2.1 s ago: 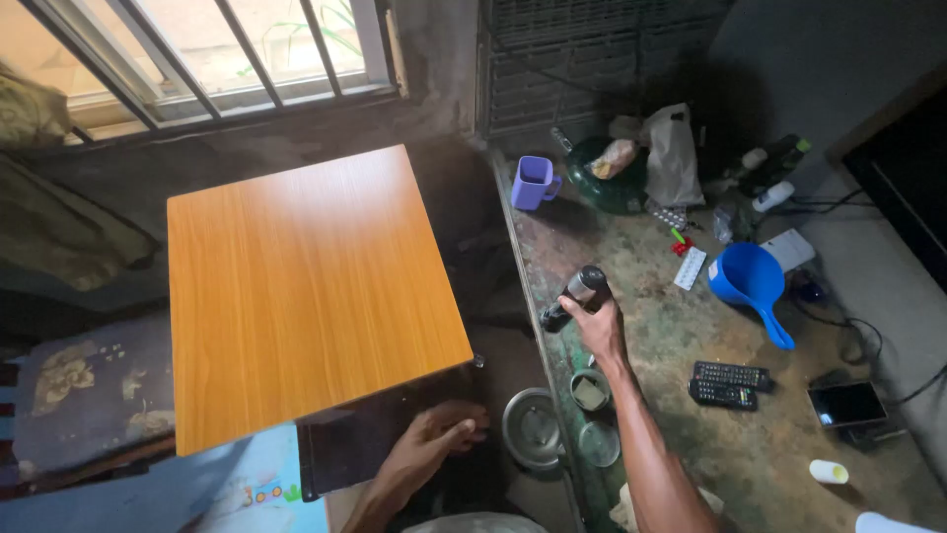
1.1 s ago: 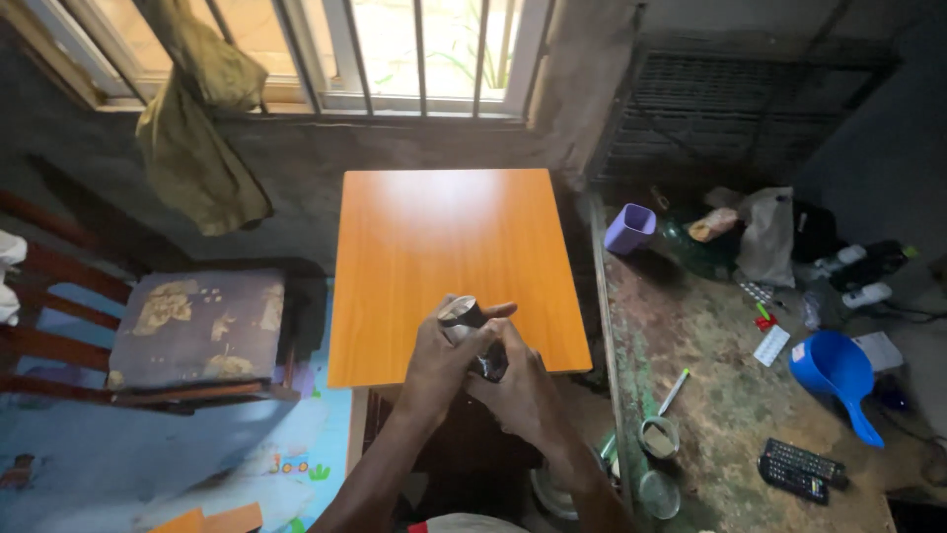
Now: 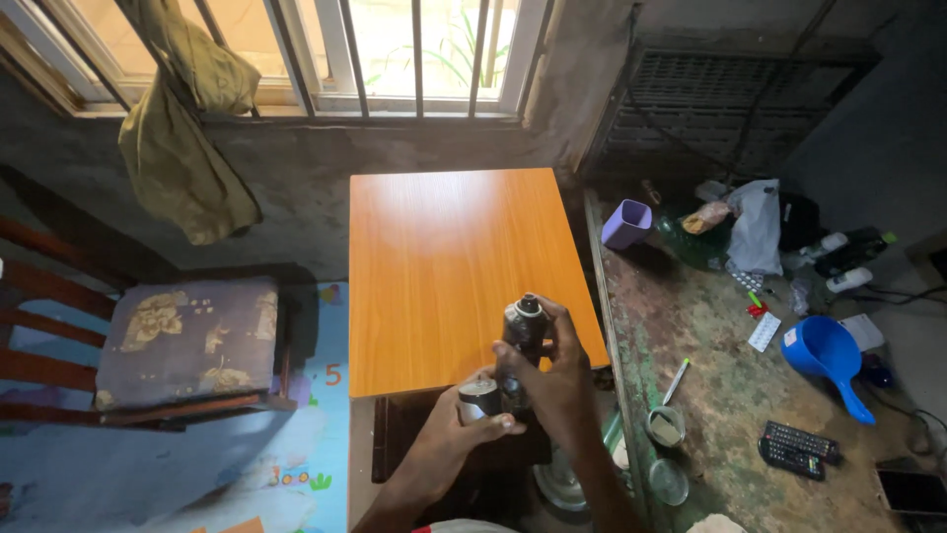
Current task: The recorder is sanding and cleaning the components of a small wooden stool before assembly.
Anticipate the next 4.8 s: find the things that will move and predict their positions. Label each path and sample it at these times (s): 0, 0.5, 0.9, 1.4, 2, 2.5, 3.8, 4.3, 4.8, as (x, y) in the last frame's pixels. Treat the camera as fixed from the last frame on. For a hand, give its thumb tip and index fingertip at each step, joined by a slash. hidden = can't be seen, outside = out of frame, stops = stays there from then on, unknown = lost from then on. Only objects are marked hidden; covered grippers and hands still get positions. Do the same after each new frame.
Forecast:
black spray can: (521, 352) (531, 379) (552, 382) (651, 331) (626, 339) (575, 338) (610, 271) (636, 353) (576, 351)
spray can cap: (478, 398) (482, 411) (474, 413) (350, 383) (365, 378) (328, 327) (296, 367) (394, 323) (373, 350)
left hand: (510, 419)/(515, 373) (493, 421)/(521, 404) (496, 423)/(509, 400) (369, 378)/(396, 374) (386, 366)/(414, 369) (299, 322)/(348, 319) (262, 358)/(308, 357) (366, 308)/(403, 316) (344, 335)/(380, 342)
right hand: (500, 345)/(528, 295) (533, 355)/(537, 314) (526, 363)/(549, 314) (621, 323)/(647, 282) (597, 338)/(610, 310) (559, 340)/(576, 308) (589, 280)/(584, 248) (613, 368)/(615, 316) (574, 347)/(575, 307)

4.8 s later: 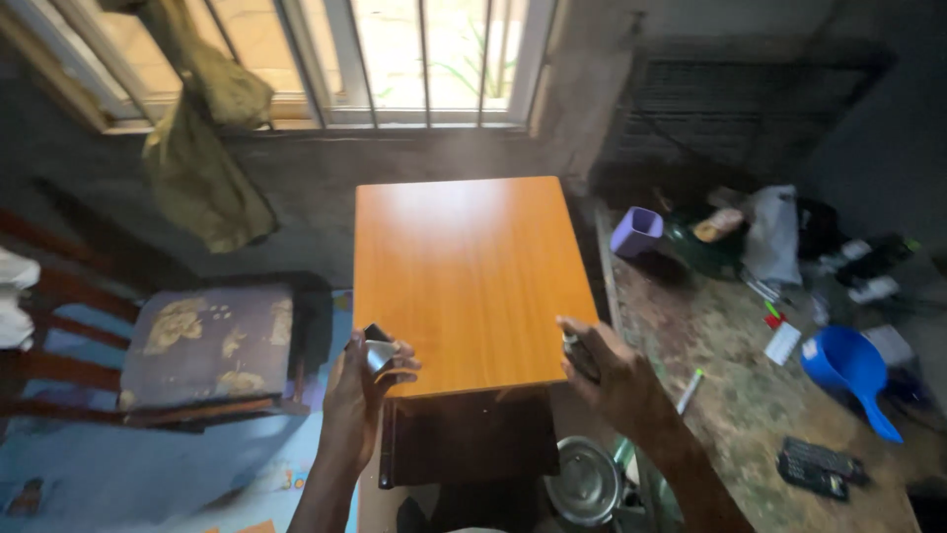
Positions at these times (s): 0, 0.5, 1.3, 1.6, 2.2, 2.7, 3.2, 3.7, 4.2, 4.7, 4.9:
black spray can: (579, 355) (450, 395) (448, 397) (501, 419) (709, 343) (683, 351) (676, 351) (690, 348) stops
spray can cap: (377, 349) (372, 340) (425, 336) (479, 352) (740, 325) (697, 341) (694, 341) (712, 338) stops
left hand: (351, 336)/(386, 344) (350, 327)/(394, 333) (430, 332)/(469, 330) (476, 352)/(504, 341) (569, 399)/(594, 400) (601, 390)/(616, 393) (591, 368)/(605, 375) (576, 402)/(590, 407) (585, 420)/(598, 433) (590, 487)/(596, 501) (593, 470)/(600, 484)
right hand: (577, 352)/(578, 311) (430, 409)/(447, 327) (425, 393)/(460, 306) (469, 409)/(493, 323) (695, 344)/(721, 319) (668, 348)/(689, 340) (667, 350)/(683, 345) (671, 402)/(673, 390) (651, 482)/(646, 466) outside/(680, 532) (679, 515)/(695, 507)

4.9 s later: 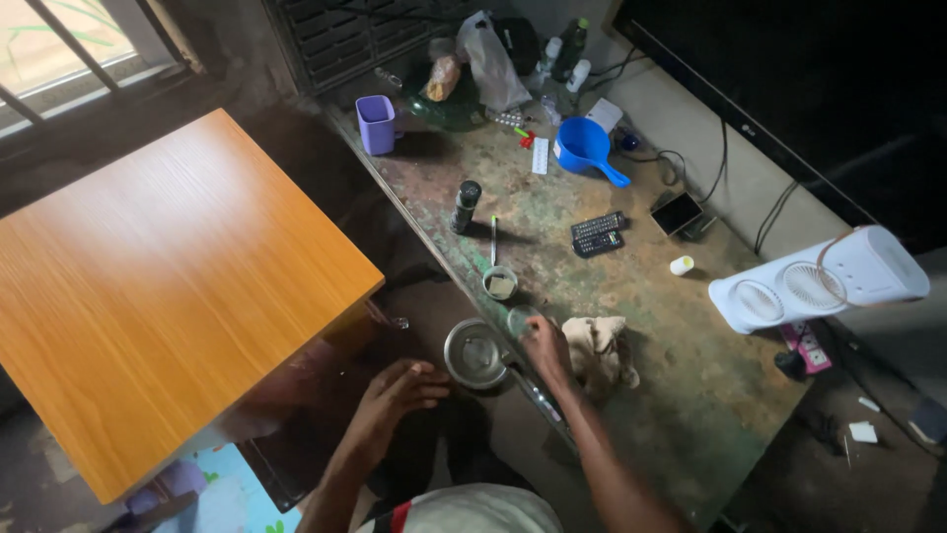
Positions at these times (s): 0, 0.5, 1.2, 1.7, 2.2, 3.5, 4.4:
round clear plastic lid: (519, 321) (516, 321) (533, 282) (490, 273) (488, 276) (499, 275) (499, 275)
left hand: (417, 366)/(433, 370) (441, 343)/(455, 347) (461, 333)/(474, 335) (446, 349)/(459, 351) (434, 339)/(447, 343) (362, 342)/(375, 339) (77, 392)/(63, 390)
right hand: (521, 336)/(529, 322) (515, 333)/(518, 296) (531, 282)/(530, 276) (481, 291)/(499, 257) (480, 291)/(488, 252) (465, 280)/(467, 266) (325, 209)/(324, 205)

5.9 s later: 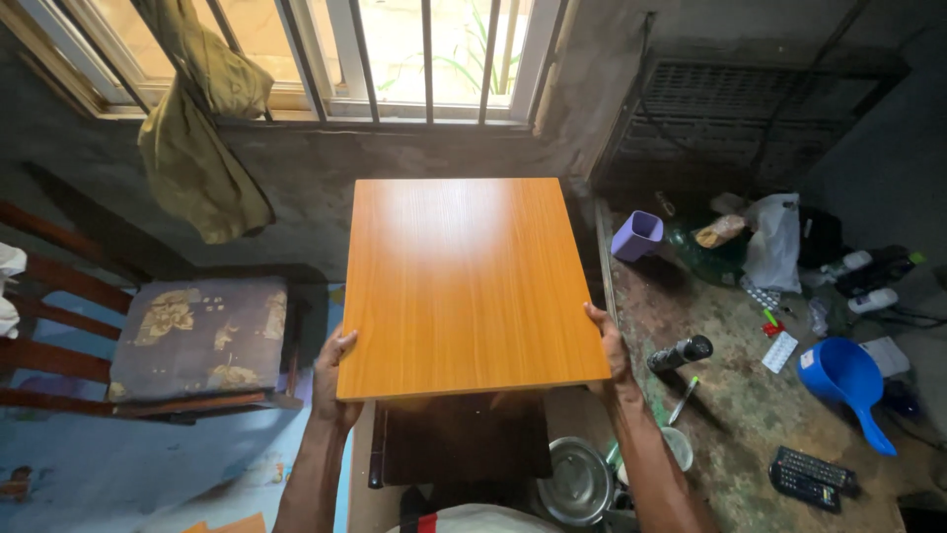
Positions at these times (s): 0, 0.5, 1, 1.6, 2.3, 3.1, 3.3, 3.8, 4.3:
small orange wooden stool: (469, 281) (458, 299) (459, 289) (465, 300) (465, 291) stops
left hand: (350, 332)/(367, 306) (315, 292)/(347, 286) (381, 245)/(380, 252) (404, 261)/(402, 280) (381, 236)/(396, 272) (393, 351)/(388, 336) (388, 356)/(383, 340) (423, 392)/(420, 369) (575, 475)/(571, 457)
right hand: (591, 306)/(562, 304) (591, 267)/(558, 273) (555, 249)/(533, 265) (529, 231)/(532, 274) (537, 221)/(519, 256) (544, 349)/(541, 346) (548, 369)/(539, 370) (600, 440)/(595, 421) outside

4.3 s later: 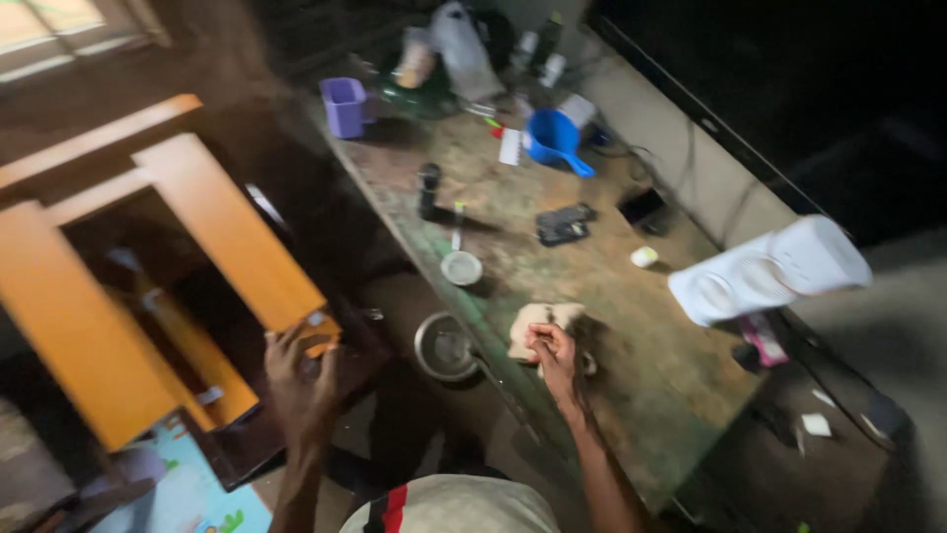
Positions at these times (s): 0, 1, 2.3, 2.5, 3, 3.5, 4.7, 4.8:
beige cloth rag: (545, 332) (546, 337) (234, 404) (196, 378) (80, 370) (3, 299) (81, 385) (119, 374)
left hand: (332, 347)/(321, 337) (490, 387)/(490, 383) (226, 437)/(212, 403) (147, 449)/(109, 427) (181, 445)/(161, 443) (157, 431)/(133, 428) (39, 388)/(65, 388) (37, 373)/(65, 372)
right hand: (534, 336)/(530, 329) (563, 341)/(562, 327) (229, 459)/(228, 363) (186, 415)/(180, 331) (110, 391)/(18, 360) (20, 313)/outside (117, 421)/(33, 388) (121, 416)/(61, 379)

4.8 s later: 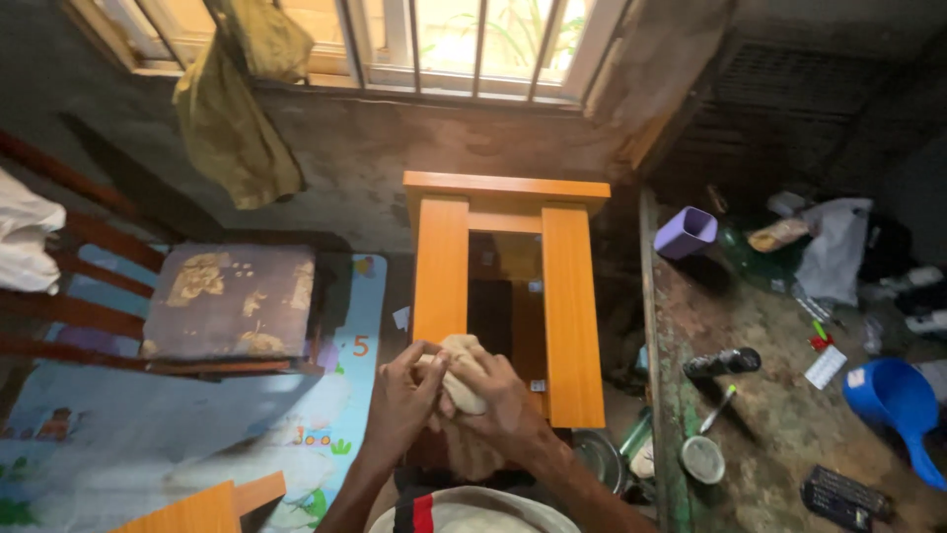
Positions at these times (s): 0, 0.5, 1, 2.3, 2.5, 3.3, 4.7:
beige cloth rag: (463, 378) (573, 365) (562, 272) (556, 242) (563, 267) (569, 305) (586, 216)
left hand: (446, 356)/(452, 361) (535, 362)/(538, 346) (550, 388)/(549, 376) (555, 395)/(548, 384) (544, 386)/(539, 353) (471, 341)/(449, 291) (466, 341)/(447, 295)
right hand: (452, 420)/(445, 363) (549, 381)/(589, 333) (528, 257)/(563, 208) (547, 235)/(560, 192) (542, 260)/(565, 214) (581, 303)/(582, 264) (589, 208)/(602, 181)

